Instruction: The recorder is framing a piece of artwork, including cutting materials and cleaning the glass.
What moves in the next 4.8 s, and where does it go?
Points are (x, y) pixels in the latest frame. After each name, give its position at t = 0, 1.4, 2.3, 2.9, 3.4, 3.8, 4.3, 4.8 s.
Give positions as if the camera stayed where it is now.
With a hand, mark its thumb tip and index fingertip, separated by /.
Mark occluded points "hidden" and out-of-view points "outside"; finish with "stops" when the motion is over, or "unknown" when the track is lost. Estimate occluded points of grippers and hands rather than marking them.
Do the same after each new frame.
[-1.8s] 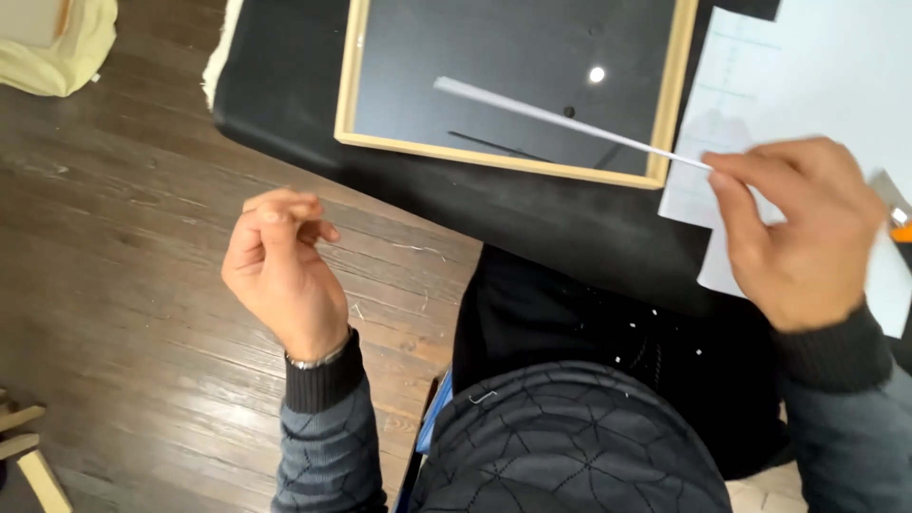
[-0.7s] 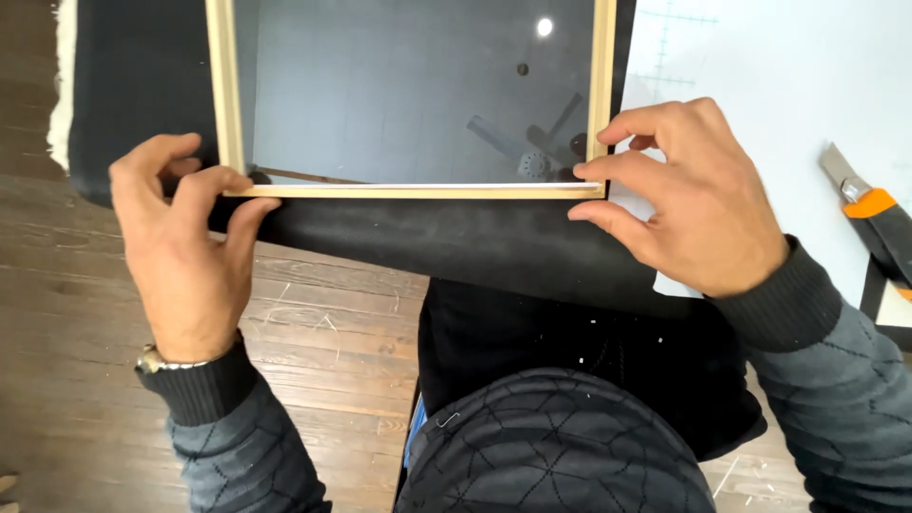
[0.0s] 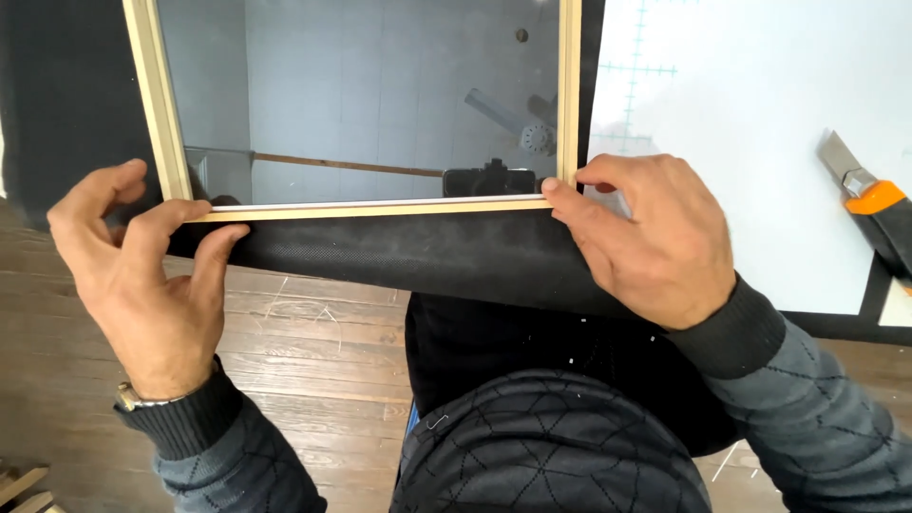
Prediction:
wooden picture frame with glass: (363, 100) (347, 74) (445, 67) (452, 34) stops
thin white spacer strip: (378, 204) (361, 223) (312, 59) hidden hidden hidden hidden hidden
thin white spacer strip: hidden hidden hidden hidden outside (848, 12) (430, 177) (564, 180)
left hand: (244, 231)/(198, 215) (350, 258)/(334, 242) (261, 62)/(313, 23) unknown
right hand: (563, 211)/(554, 189) outside (559, 239)/(580, 230) outside outside (444, 144)/(438, 118) (527, 209)/(497, 173) (796, 241)/(772, 204)

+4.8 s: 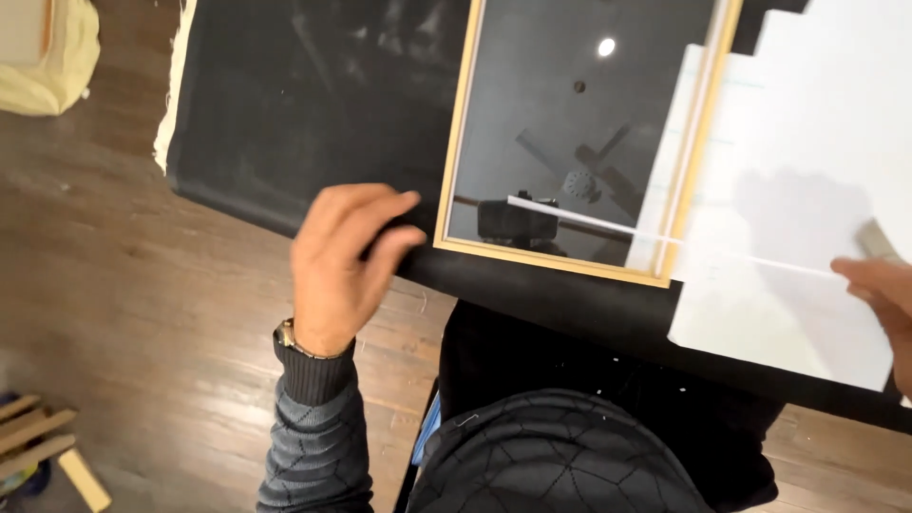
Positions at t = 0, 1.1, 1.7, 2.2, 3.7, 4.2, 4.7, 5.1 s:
thin white spacer strip: (627, 231) (642, 303) (573, 287) (570, 283) stops
orange and black utility knife: (886, 254) (886, 254) (886, 254) outside (652, 381) stops
left hand: (422, 236)/(406, 194) (640, 324)/(655, 289) (632, 325)/(652, 305) (655, 320)/(655, 300) (663, 320)/(659, 300) (661, 321)/(655, 300) (661, 320)/(656, 299) (656, 320)/(660, 293)
right hand: (848, 337)/(829, 296) (721, 330)/(715, 311) (864, 397)/(887, 382) (802, 407)/(814, 370) (609, 399)/(640, 370) (609, 399)/(641, 364) (608, 396)/(635, 370) (608, 396)/(632, 379)

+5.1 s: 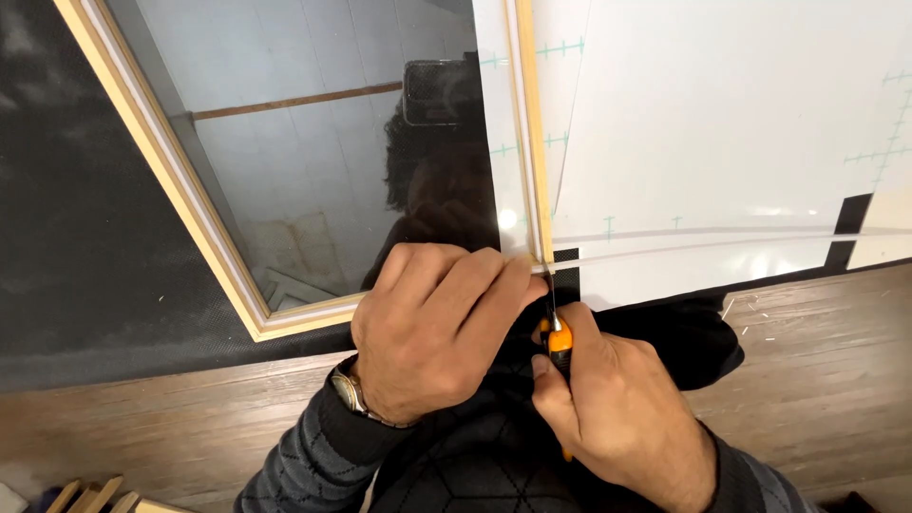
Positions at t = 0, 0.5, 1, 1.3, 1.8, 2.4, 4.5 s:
thin white spacer strip: (406, 292) (409, 296) (400, 307) (410, 302) (387, 402) outside outside
orange and black utility knife: (561, 353) (580, 371) (717, 242) (697, 268) (669, 372) (659, 377) hidden
left hand: (537, 290)/(525, 259) (540, 287)/(527, 252) (538, 299)/(527, 267) (536, 315)/(521, 284) (503, 325)/(488, 315) outside (495, 494)/(485, 487)
right hand: (536, 367)/(558, 333) (559, 374)/(586, 355) (655, 249)/(675, 200) (633, 267)/(651, 203) (586, 356)/(590, 292) (607, 362)/(629, 334) (895, 274)/(879, 155)

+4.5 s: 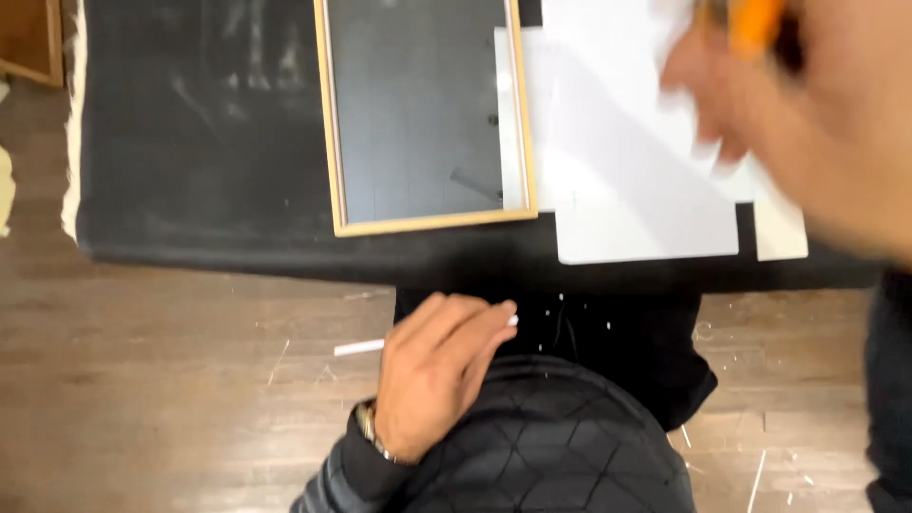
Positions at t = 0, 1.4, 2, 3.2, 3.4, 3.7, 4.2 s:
thin white spacer strip: (425, 336) (520, 323) (504, 311) (499, 341) stops
orange and black utility knife: (762, 26) (660, 343) (642, 335) (631, 350) (628, 351) (627, 356) (630, 360)
left hand: (513, 334)/(508, 309) (419, 331)/(412, 317) (402, 305)/(393, 301) (562, 331)/(564, 318) (561, 331)/(562, 318) (558, 332)/(561, 317) (561, 339)/(560, 315)
right hand: (680, 131)/(679, 107) (633, 325)/(639, 329) (609, 310)/(614, 315) (586, 331)/(586, 331) (585, 329)/(586, 329) (581, 338)/(588, 342) (588, 341)/(581, 329)

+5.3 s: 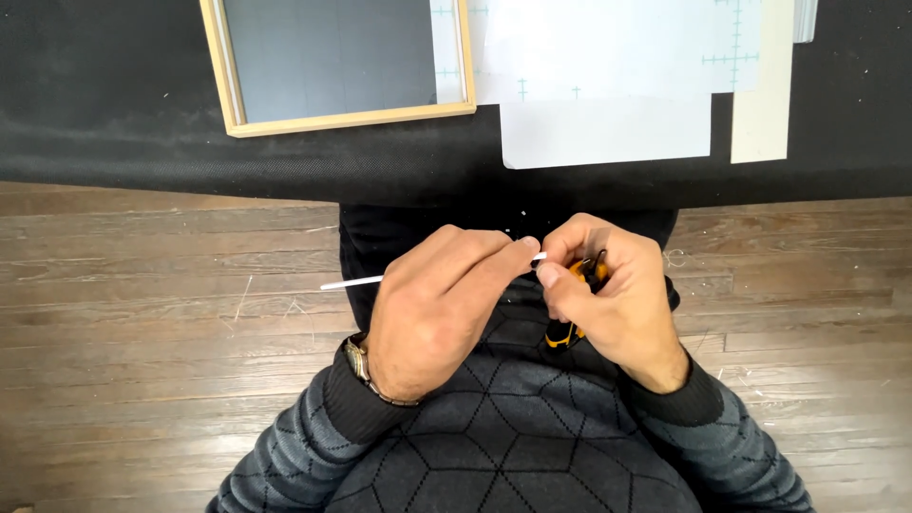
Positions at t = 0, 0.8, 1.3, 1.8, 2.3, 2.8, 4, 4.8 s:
thin white spacer strip: (435, 272) (383, 220) (359, 206) (359, 227) (398, 205) (403, 159) (363, 149) (349, 133)
orange and black utility knife: (579, 296) (742, 324) (790, 207) (858, 44) hidden hidden hidden hidden
left hand: (507, 278)/(527, 238) (279, 199)/(290, 192) (243, 189)/(256, 184) (252, 205)/(255, 205) (304, 203)/(286, 194) (218, 197)/(176, 179) (458, 197)/(450, 154) (419, 162)/(409, 101)
right hand: (545, 270)/(549, 273) (755, 273)/(757, 281) (767, 459)/(758, 449) (797, 32)/outside (555, 217)/(550, 161) (530, 147)/(517, 130) (499, 182)/(480, 144) (507, 205)/(502, 152)

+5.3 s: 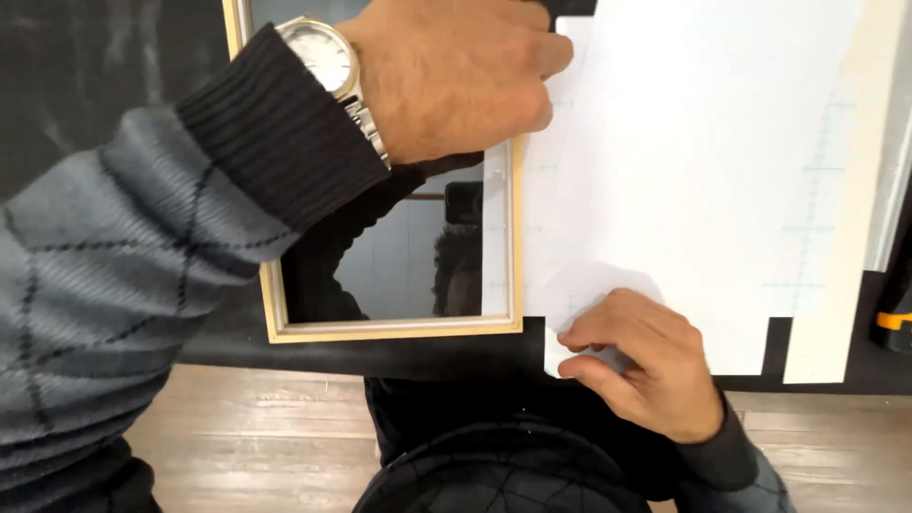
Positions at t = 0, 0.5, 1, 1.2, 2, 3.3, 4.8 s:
wooden picture frame with glass: (388, 171) (352, 190) (337, 159) (356, 157) (397, 154) (420, 145) (429, 177)
left hand: (480, 111)/(509, 101) (377, 52)/(384, 49) (228, 87)/(216, 77) (227, 123)/(211, 115) (278, 197)/(255, 146) (335, 317)/(287, 232) (337, 315)/(278, 247)
right hand: (556, 363)/(573, 337) (593, 293)/(592, 277) (561, 290)/(563, 272) (564, 290)/(565, 267) (528, 268)/(543, 207) (548, 161)/(565, 82) (562, 281)/(587, 185)

